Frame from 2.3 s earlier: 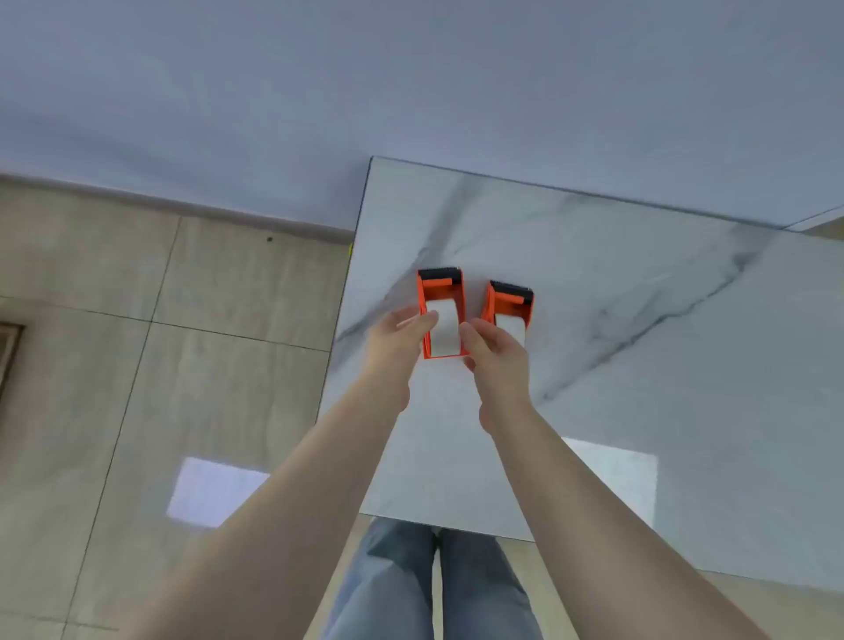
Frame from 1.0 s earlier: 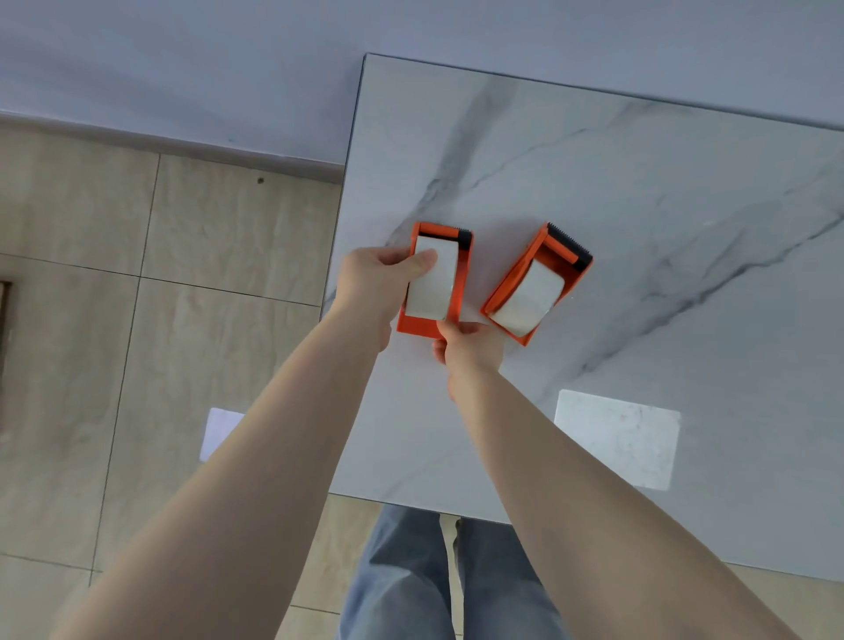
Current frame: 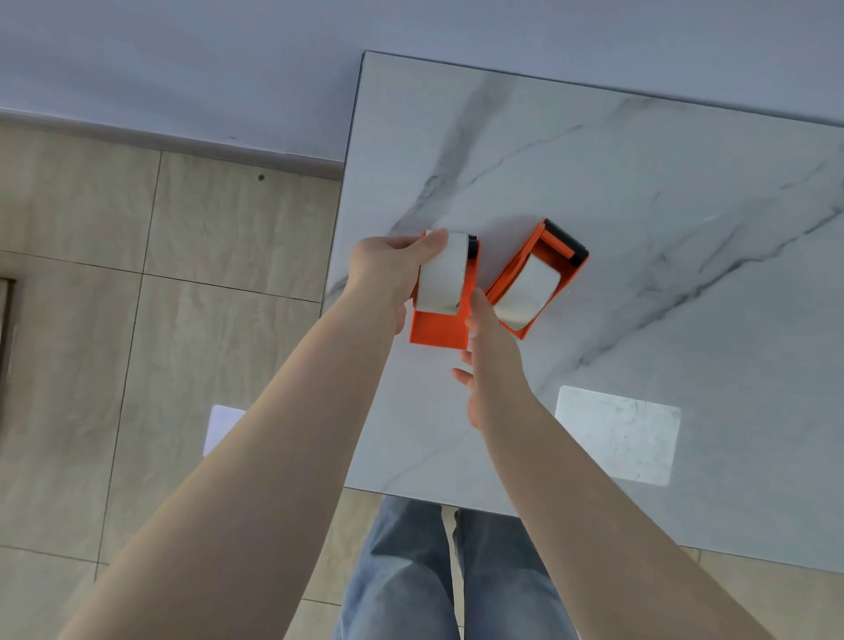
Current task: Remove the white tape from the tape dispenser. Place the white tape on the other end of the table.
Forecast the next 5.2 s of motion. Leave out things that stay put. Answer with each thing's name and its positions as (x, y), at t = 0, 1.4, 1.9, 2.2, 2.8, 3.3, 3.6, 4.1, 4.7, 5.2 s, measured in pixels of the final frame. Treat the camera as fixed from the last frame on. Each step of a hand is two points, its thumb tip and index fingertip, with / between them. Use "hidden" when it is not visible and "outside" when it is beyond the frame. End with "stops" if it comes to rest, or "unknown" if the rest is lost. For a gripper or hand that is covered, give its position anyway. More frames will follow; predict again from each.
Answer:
orange tape dispenser: (444, 297) (425, 283) (426, 283) (431, 282) (433, 282) (428, 269) stops
white tape roll: (443, 272) (456, 269) (462, 273) (471, 280) (481, 278) (495, 290) (576, 300) outside outside outside
left hand: (448, 233)/(435, 246) (437, 227)/(437, 231) (435, 235)/(433, 235) (433, 233)/(431, 235) (439, 220)/(428, 233) (489, 245)/(473, 247) (568, 258)/(577, 274) outside/(833, 366) outside outside
right hand: (469, 289)/(464, 311) (460, 242)/(453, 264) (466, 249)/(460, 276) (476, 255)/(471, 285) (487, 250)/(481, 283) (503, 256)/(485, 292) (644, 285)/(587, 298) outside outside outside

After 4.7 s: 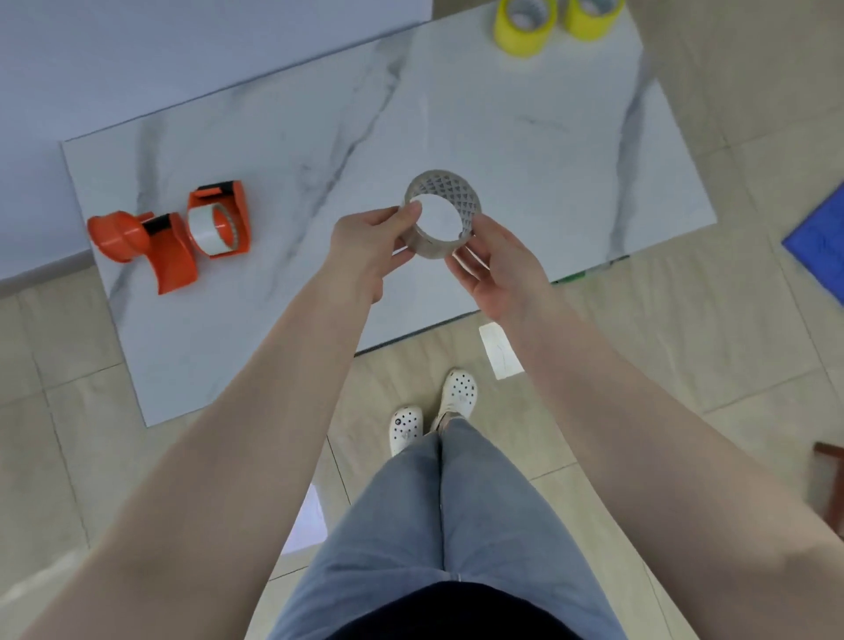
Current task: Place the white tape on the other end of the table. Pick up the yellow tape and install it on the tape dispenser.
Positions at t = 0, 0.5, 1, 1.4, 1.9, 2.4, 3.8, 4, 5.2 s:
white tape roll: (440, 214) (573, 231) (720, 212) (735, 136) (728, 51) outside (505, 37) (501, 38) (531, 22)
thick yellow tape roll: (525, 22) (525, 22) (525, 22) (525, 22) (525, 22) (525, 22) (520, 19) (521, 19) outside
left hand: (420, 209)/(417, 216) (558, 229)/(542, 234) (721, 210)/(692, 216) (736, 130)/(708, 141) (732, 42)/(713, 56) outside/(715, 11) (500, 46)/(500, 56) (496, 46)/(495, 55) (521, 28)/(523, 30)
right hand: (469, 220)/(468, 220) (604, 239)/(594, 236) (756, 217)/(731, 217) (773, 139)/(747, 145) (761, 46)/(735, 59) outside (539, 20)/(539, 32) (540, 20)/(537, 26) outside

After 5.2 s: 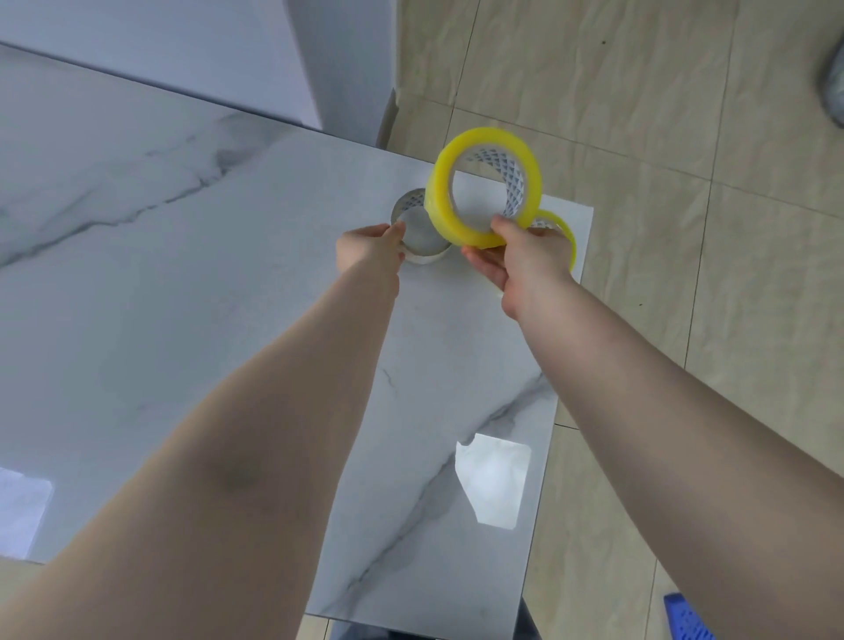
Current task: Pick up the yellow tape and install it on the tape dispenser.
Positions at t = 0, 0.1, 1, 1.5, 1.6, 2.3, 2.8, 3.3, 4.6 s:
thick yellow tape roll: (484, 187) (482, 192) (427, 242) (375, 375) (358, 412) outside outside outside outside
left hand: (403, 224)/(401, 230) (400, 223)/(398, 229) (355, 216)/(372, 247) (306, 364)/(320, 369) (278, 404)/(300, 399) outside outside outside outside
right hand: (491, 219)/(499, 228) (489, 223)/(497, 232) (448, 258)/(464, 275) (426, 387)/(434, 407) (415, 420)/(407, 447) outside outside outside outside

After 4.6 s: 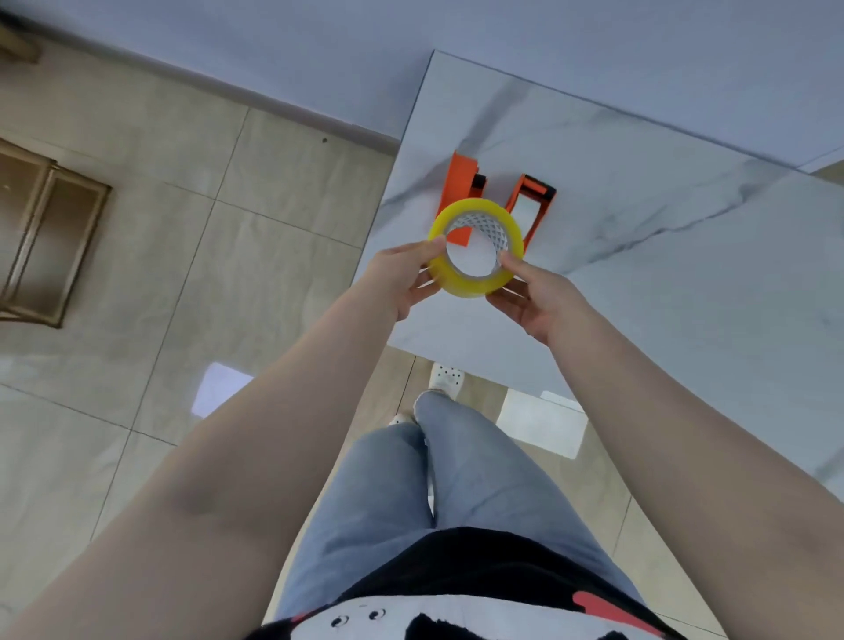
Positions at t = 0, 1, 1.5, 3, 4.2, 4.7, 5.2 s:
orange tape dispenser: (460, 189) (460, 189) (460, 189) (460, 206) (453, 222) (455, 222) (466, 219)
thick yellow tape roll: (475, 247) (475, 189) (474, 191) (503, 174) (466, 182) (468, 184) (457, 203)
left hand: (447, 241)/(441, 249) (451, 210)/(445, 188) (467, 188)/(467, 173) (466, 133)/(452, 148) (450, 171)/(463, 167) (471, 160)/(467, 174) (458, 187)/(457, 199)
right hand: (494, 253)/(494, 264) (468, 183)/(506, 190) (506, 173)/(508, 182) (504, 168)/(493, 174) (469, 174)/(457, 181) (468, 180)/(456, 186) (459, 196)/(450, 206)

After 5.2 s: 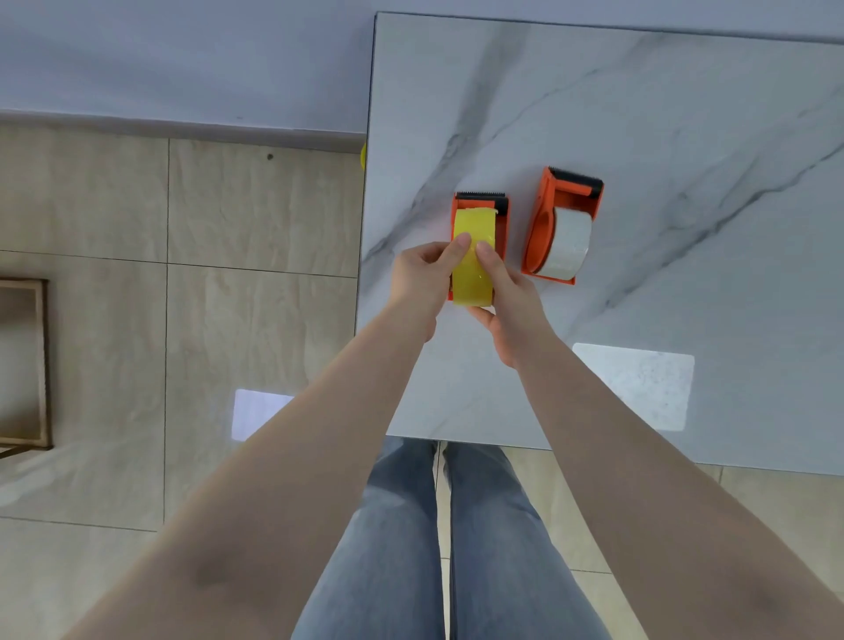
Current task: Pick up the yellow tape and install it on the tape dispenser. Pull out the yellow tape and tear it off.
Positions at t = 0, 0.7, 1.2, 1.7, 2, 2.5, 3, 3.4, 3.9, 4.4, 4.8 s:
orange tape dispenser: (477, 240) (475, 239) (473, 237) (473, 240) (465, 243) (459, 243) (459, 246) stops
thick yellow tape roll: (473, 256) (469, 258) (470, 256) (466, 260) (459, 263) (454, 266) (454, 271) stops
left hand: (471, 235)/(473, 252) (473, 240)/(466, 254) (469, 236)/(459, 250) (465, 237)/(454, 248) (462, 242)/(454, 254) (456, 247)/(452, 262) (458, 247)/(450, 264) (456, 252)/(448, 268) stops
right hand: (475, 248)/(462, 257) (471, 253)/(460, 278) (470, 241)/(478, 265) (474, 235)/(488, 213) (484, 224)/(481, 215) (481, 218)/(478, 215) (488, 218)/(485, 218) (490, 217)/(488, 219) (492, 223)/(485, 224) (480, 220)/(470, 233) (479, 235)/(483, 243)

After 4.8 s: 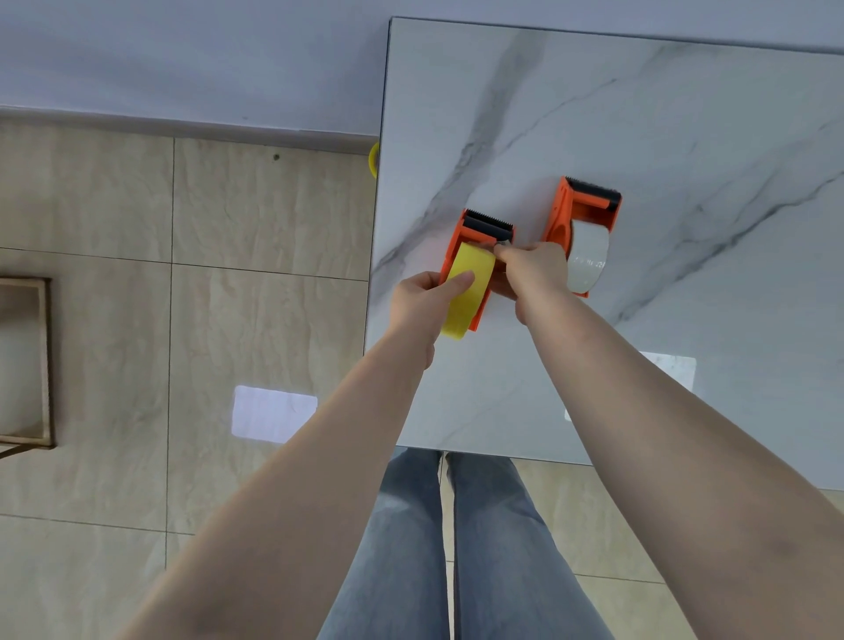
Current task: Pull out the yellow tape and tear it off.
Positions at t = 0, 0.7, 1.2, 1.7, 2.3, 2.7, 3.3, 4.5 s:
orange tape dispenser: (473, 265) (464, 276) (461, 270) (465, 268) (462, 254) (473, 279) (456, 270) (433, 222)
thick yellow tape roll: (467, 289) (458, 298) (447, 298) (450, 295) (439, 285) (442, 307) (408, 312) (373, 256)
left hand: (472, 268)/(461, 283) (465, 269)/(449, 287) (458, 264)/(448, 293) (468, 277)/(457, 285) (464, 255)/(458, 271) (461, 277)/(458, 295) (410, 267)/(415, 284) (358, 203)/(377, 238)
right hand: (493, 247)/(498, 255) (503, 233)/(506, 254) (491, 206)/(500, 211) (501, 179)/(513, 184) (518, 129)/(527, 138) (587, 66)/(596, 63) (611, 92)/(606, 104) (558, 153)/(569, 155)

